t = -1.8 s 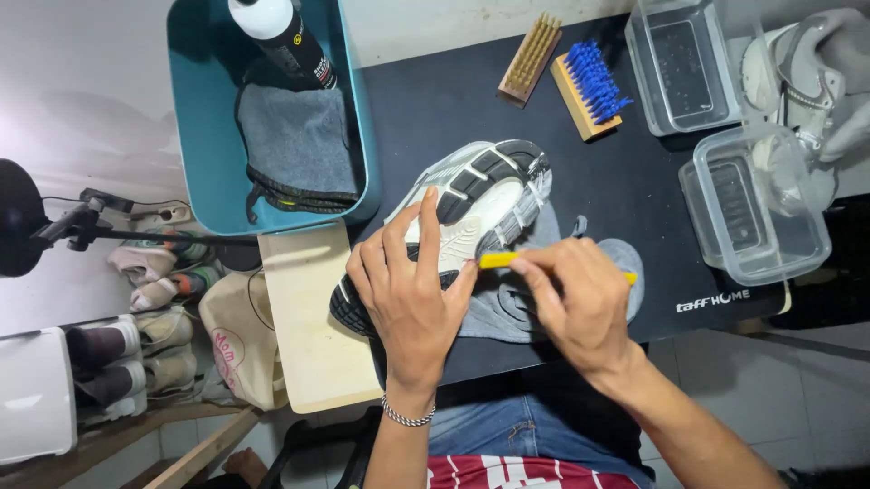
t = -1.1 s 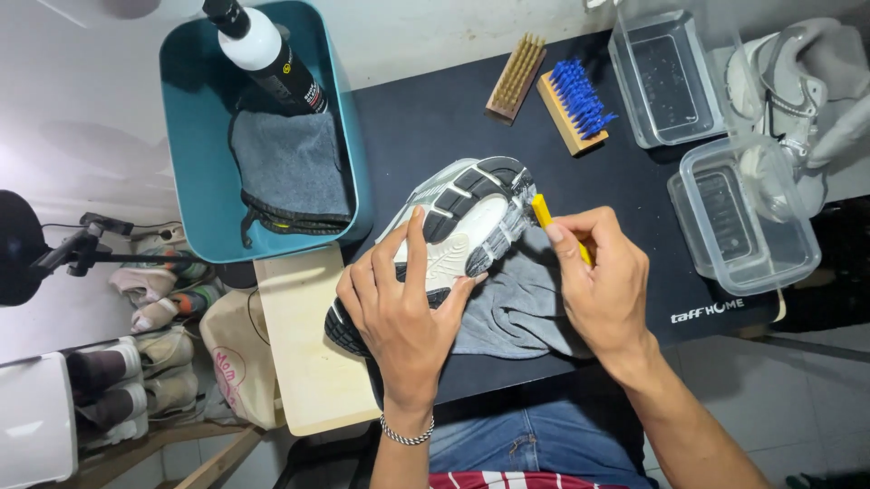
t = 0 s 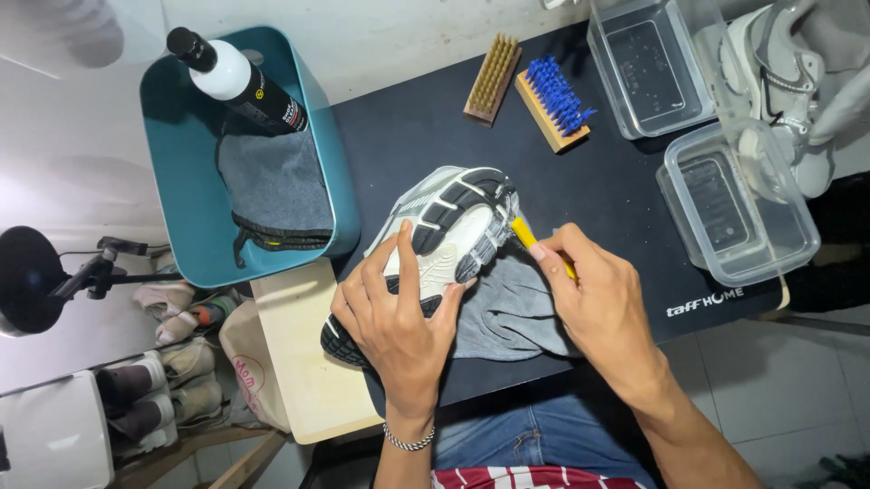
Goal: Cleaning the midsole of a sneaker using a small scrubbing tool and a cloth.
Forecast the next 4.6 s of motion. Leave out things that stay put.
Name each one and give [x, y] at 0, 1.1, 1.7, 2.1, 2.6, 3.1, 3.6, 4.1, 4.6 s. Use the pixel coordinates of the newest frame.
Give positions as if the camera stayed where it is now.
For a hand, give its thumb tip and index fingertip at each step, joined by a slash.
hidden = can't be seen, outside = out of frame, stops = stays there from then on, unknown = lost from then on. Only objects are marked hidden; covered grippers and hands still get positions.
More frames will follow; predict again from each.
white and grey sneaker with black tread: [421, 261] [415, 253] [419, 259] [415, 258] [417, 259] [410, 255] [412, 260] [402, 252] [400, 253]
small yellow scrubbing brush: [548, 254] [529, 281] [531, 275] [522, 269] [524, 268] [500, 291] [495, 281] [491, 275] [505, 252]
left hand: [463, 275]/[404, 229] [461, 271]/[387, 222] [466, 277]/[403, 226] [464, 274]/[398, 226] [468, 276]/[400, 226] [458, 270]/[386, 220] [463, 275]/[393, 224] [451, 268]/[377, 218] [457, 267]/[373, 218]
right hand: [541, 252]/[548, 263] [517, 279]/[526, 290] [521, 273]/[530, 280] [514, 268]/[524, 280] [517, 268]/[528, 280] [500, 290]/[509, 302] [494, 282]/[501, 291] [482, 272]/[486, 274] [497, 250]/[504, 257]

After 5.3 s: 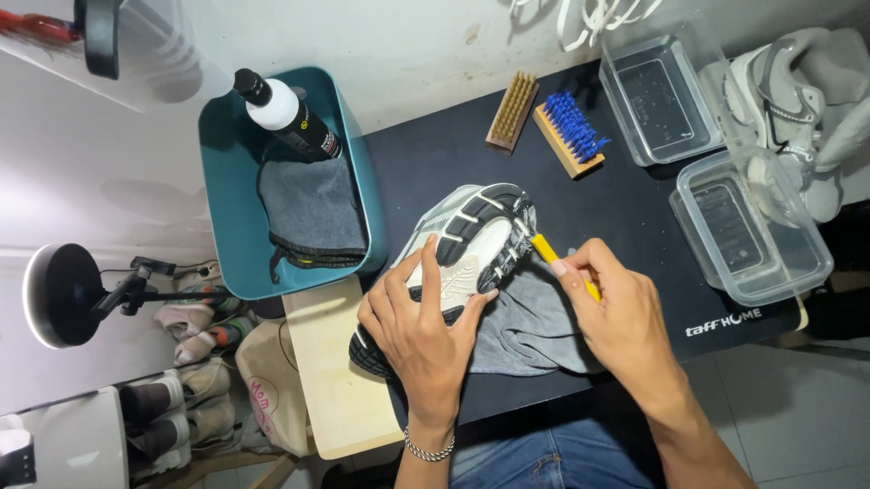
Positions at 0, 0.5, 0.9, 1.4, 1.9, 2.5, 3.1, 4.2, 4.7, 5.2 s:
small yellow scrubbing brush: [571, 272] [571, 271] [563, 261] [561, 259] [568, 259] [588, 246] [574, 307] [568, 267] [544, 270] [566, 233]
left hand: [496, 289]/[430, 239] [494, 288]/[434, 239] [497, 291]/[443, 242] [494, 292]/[442, 244] [498, 295]/[443, 244] [500, 306]/[464, 256] [498, 301]/[463, 253] [479, 285]/[413, 233] [466, 287]/[410, 231] [487, 287]/[425, 237]
right hand: [560, 266]/[571, 283] [564, 265]/[576, 284] [553, 256]/[564, 267] [551, 254]/[562, 270] [557, 253]/[571, 273] [542, 250]/[566, 266] [537, 298]/[558, 305] [553, 263]/[556, 259] [518, 283]/[510, 280] [557, 229]/[564, 234]

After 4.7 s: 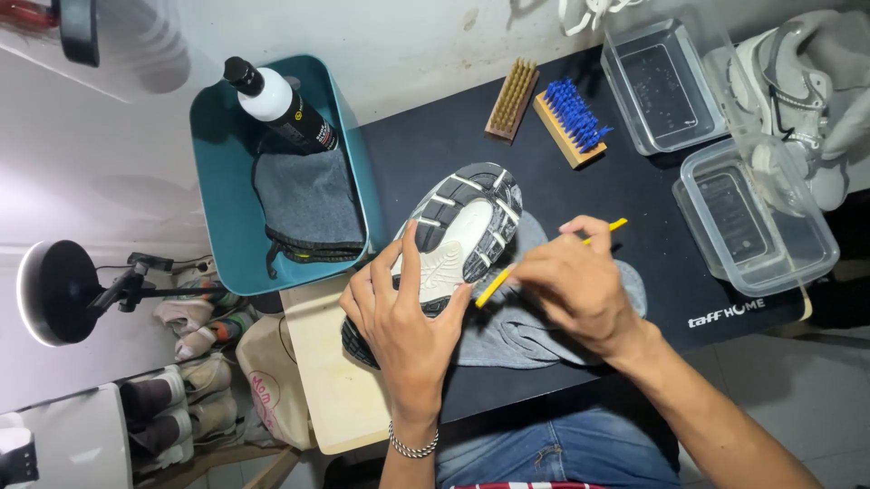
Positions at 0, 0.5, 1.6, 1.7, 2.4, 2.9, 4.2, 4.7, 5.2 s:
white and grey sneaker with black tread: [432, 259] [441, 263] [445, 266] stops
small yellow scrubbing brush: [546, 264] [568, 225] [556, 277] [561, 280] [561, 271] [574, 228] [538, 295] [533, 310] [553, 272]
left hand: [467, 281]/[410, 225] [489, 281]/[425, 231] [490, 285]/[434, 235] [488, 284]/[431, 235] [473, 292]/[432, 235] [492, 288]/[434, 238] [490, 287]/[434, 237] [474, 282]/[432, 235] [490, 285]/[432, 236]
right hand: [520, 277]/[512, 275] [560, 222]/[567, 227] [549, 275]/[558, 288] [555, 278]/[565, 293] [517, 273]/[515, 280] [560, 239]/[536, 245] [527, 296]/[529, 295] [518, 310]/[524, 317] [546, 270]/[550, 271]

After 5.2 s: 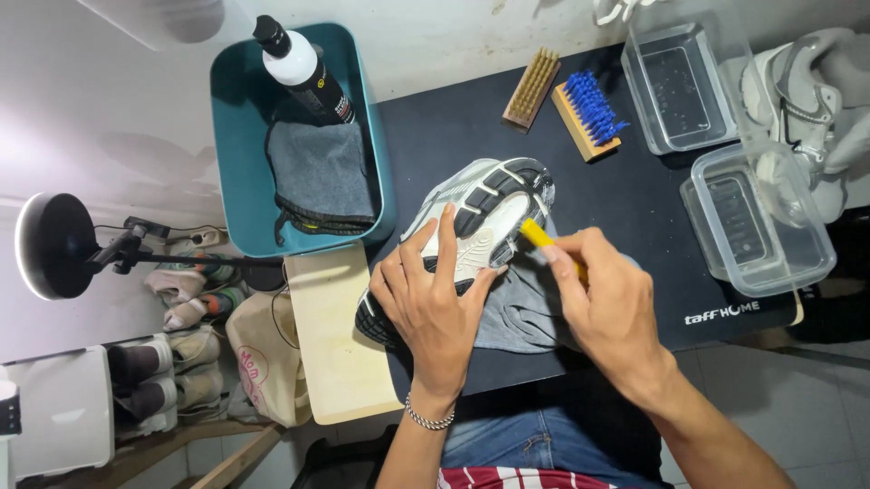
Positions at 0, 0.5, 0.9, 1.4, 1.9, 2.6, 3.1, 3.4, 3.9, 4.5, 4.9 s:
white and grey sneaker with black tread: [455, 250] [455, 251] [455, 252] [456, 250] [471, 249] [509, 258] [500, 256] [489, 258] [485, 254] [478, 261] [474, 263]
small yellow scrubbing brush: [563, 258] [560, 258] [606, 215] [639, 233] [628, 233] [801, 225] [765, 234] [734, 246] [586, 240] [599, 263] [580, 230]
left hand: [499, 268]/[448, 212] [500, 270]/[450, 212] [498, 270]/[448, 211] [497, 269]/[445, 213] [507, 267]/[433, 199] [578, 273]/[525, 206] [593, 267]/[531, 193] [583, 269]/[542, 172] [572, 252]/[547, 185] [552, 267]/[547, 195] [551, 267]/[543, 196]
right hand: [556, 255]/[559, 257] [541, 258]/[548, 262] [552, 227]/[561, 228] [620, 247]/[631, 217] [628, 243]/[624, 216] [815, 248]/[794, 203] [784, 256]/[753, 221] [734, 279]/[738, 223] [593, 275]/[575, 233] [608, 292]/[596, 255] [590, 259]/[580, 223]

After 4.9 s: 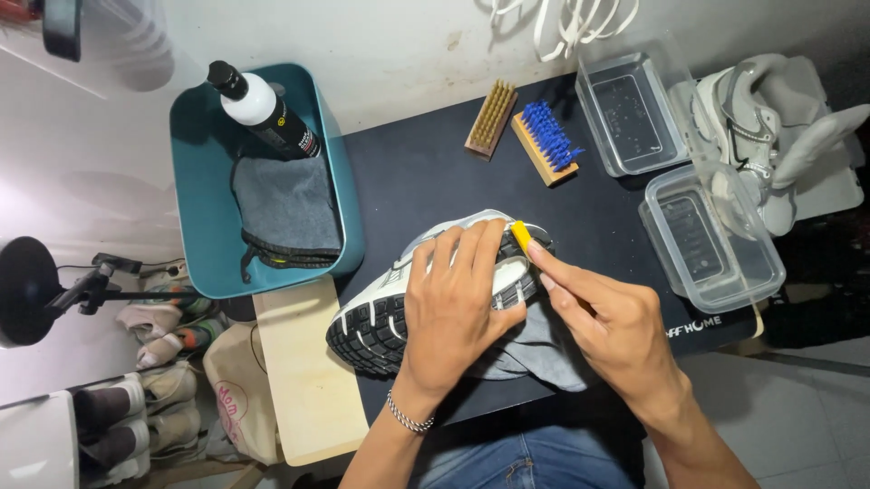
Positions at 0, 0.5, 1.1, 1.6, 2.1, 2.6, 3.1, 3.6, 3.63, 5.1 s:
small yellow scrubbing brush: [538, 258] [533, 246] [545, 261] [542, 260] [531, 238] [528, 242] [536, 252] [540, 255] [540, 251] [578, 295]
right hand: [550, 286]/[538, 251] [544, 267]/[535, 237] [554, 280]/[548, 251] [551, 282]/[544, 252] [546, 261]/[525, 231] [542, 266]/[527, 236] [554, 278]/[534, 246] [562, 283]/[540, 251] [563, 284]/[540, 251] [580, 313]/[574, 278]

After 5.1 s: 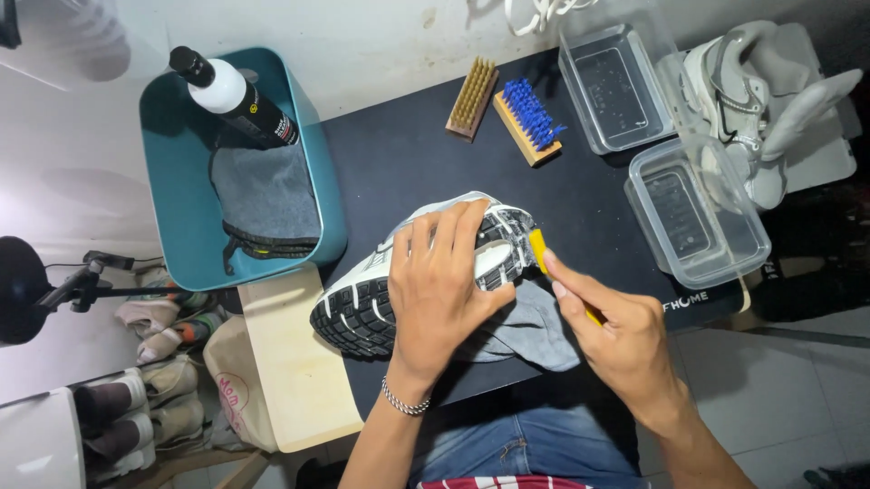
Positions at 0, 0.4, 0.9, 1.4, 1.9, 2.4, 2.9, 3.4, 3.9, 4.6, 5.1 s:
white and grey sneaker with black tread: [423, 276] [423, 276] [415, 277] [420, 271] [430, 267] [426, 279] [436, 278] [435, 271] [438, 278] [441, 274] [439, 270]
small yellow scrubbing brush: [557, 274] [548, 271] [597, 257] [605, 250] [607, 242] [622, 232] [657, 228] [637, 241] [576, 260] [554, 275] [555, 271]
left hand: [506, 273]/[483, 204] [525, 278]/[484, 204] [507, 300]/[481, 221] [519, 297]/[485, 221] [528, 302]/[498, 220] [522, 304]/[498, 226] [531, 307]/[501, 228] [531, 307]/[500, 228] [532, 304]/[501, 224] stops
right hand: [560, 292]/[553, 258] [549, 286]/[542, 251] [554, 266]/[550, 256] [556, 256]/[549, 261] [550, 247]/[552, 257] [567, 242]/[566, 246] [600, 225]/[603, 236] [581, 244]/[578, 248] [556, 262]/[563, 249] [550, 273]/[566, 292] [546, 273]/[560, 284]

